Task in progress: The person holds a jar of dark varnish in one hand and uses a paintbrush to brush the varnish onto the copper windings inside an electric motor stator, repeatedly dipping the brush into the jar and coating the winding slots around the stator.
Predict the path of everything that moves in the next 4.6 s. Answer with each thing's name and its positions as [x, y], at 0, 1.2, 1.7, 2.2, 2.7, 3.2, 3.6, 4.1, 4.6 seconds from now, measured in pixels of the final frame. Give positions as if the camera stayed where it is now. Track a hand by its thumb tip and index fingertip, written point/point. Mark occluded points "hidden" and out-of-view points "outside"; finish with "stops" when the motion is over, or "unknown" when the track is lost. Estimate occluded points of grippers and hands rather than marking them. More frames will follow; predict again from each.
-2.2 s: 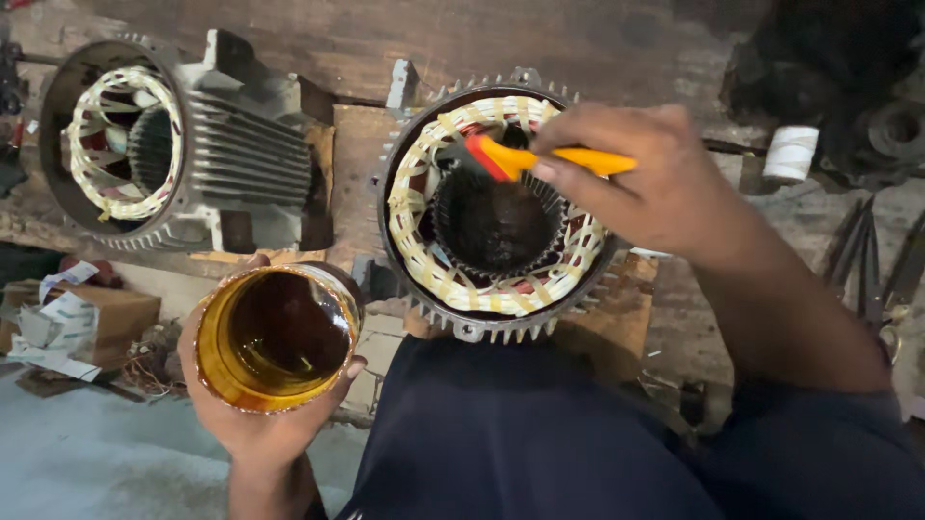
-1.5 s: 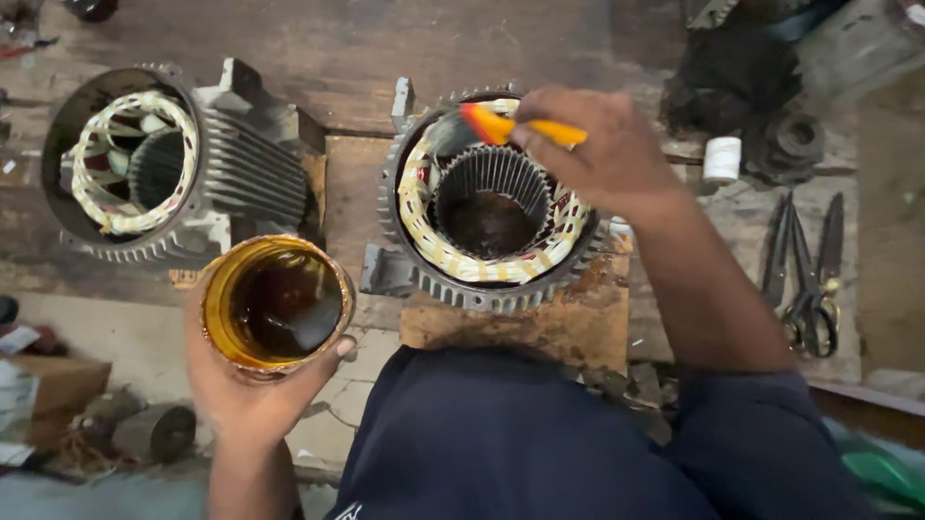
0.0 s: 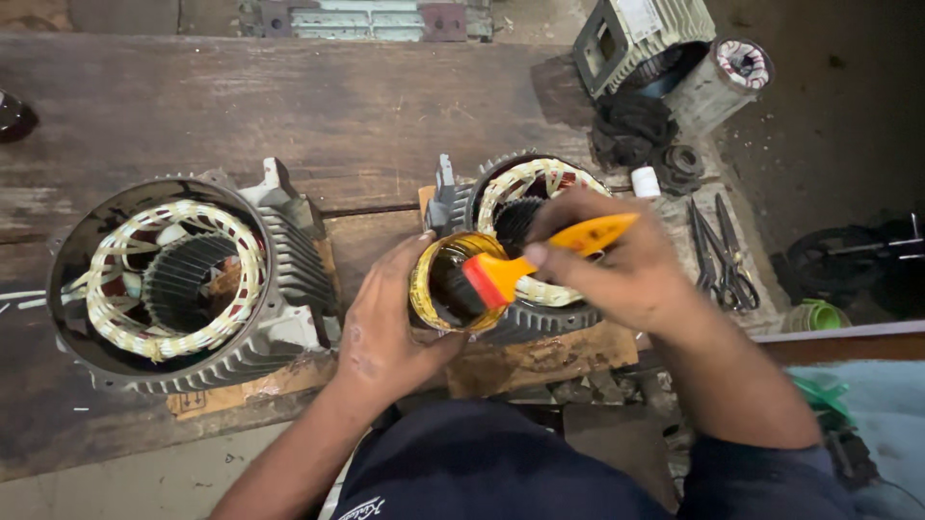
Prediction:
open jar of dark varnish: [457, 286] [417, 250] [415, 263] [428, 267] [434, 273] [448, 276] [500, 281] [522, 283] [540, 269]
paintbrush with orange handle and red band: [535, 261] [587, 217] [615, 251] [639, 271] [685, 250] [709, 244] [721, 255] [662, 241] [721, 234]
left hand: [458, 327]/[424, 235] [442, 287]/[378, 213] [441, 297]/[376, 226] [447, 306]/[393, 228] [457, 311]/[404, 231] [464, 316]/[423, 233] [497, 329]/[470, 232] [515, 329]/[498, 233] [538, 313]/[512, 222]
right hand: [535, 255]/[536, 239] [628, 197]/[618, 195] [639, 229]/[632, 224] [661, 262]/[656, 255] [708, 238]/[705, 242] [747, 221]/[746, 224] [774, 247]/[774, 229] [694, 221]/[690, 210] [794, 216]/[773, 215]

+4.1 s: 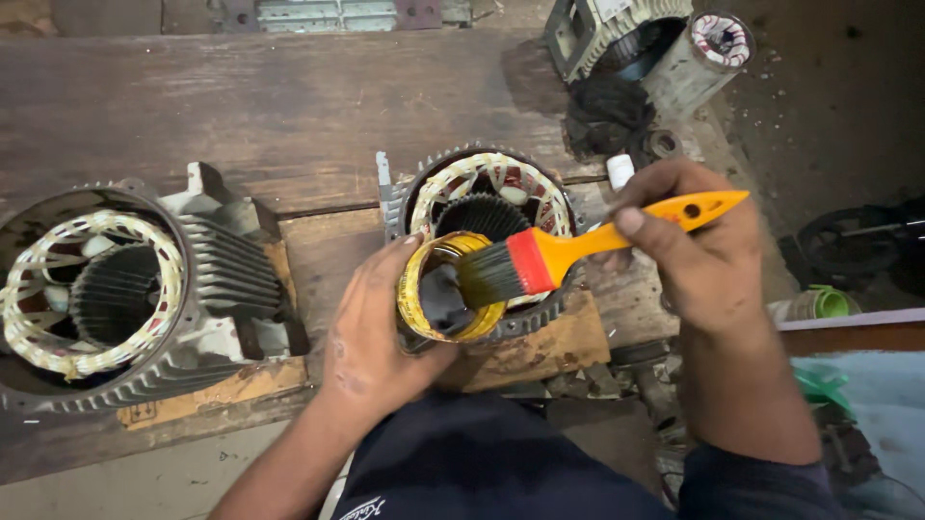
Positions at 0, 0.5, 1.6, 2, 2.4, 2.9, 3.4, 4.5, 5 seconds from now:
open jar of dark varnish: [448, 290] [468, 275] [389, 304] [376, 315] [380, 306] [478, 247] [472, 229] [392, 247] [384, 267]
paintbrush with orange handle and red band: [596, 243] [679, 230] [642, 168] [611, 160] [631, 156] [567, 192] [603, 128] [587, 114] [548, 113]
left hand: [447, 339]/[414, 239] [471, 321]/[429, 226] [437, 336]/[347, 266] [427, 345]/[335, 279] [433, 337]/[333, 273] [494, 293]/[434, 206] [484, 279]/[422, 186] [436, 278]/[339, 211] [430, 292]/[330, 236]
right hand: [627, 220]/[626, 208] [754, 209]/[734, 208] [676, 150]/[673, 145] [646, 132]/[642, 130] [655, 123]/[648, 122] [571, 187]/[565, 167] [644, 78]/[636, 82] [606, 87]/[600, 85] [560, 90]/[561, 77]

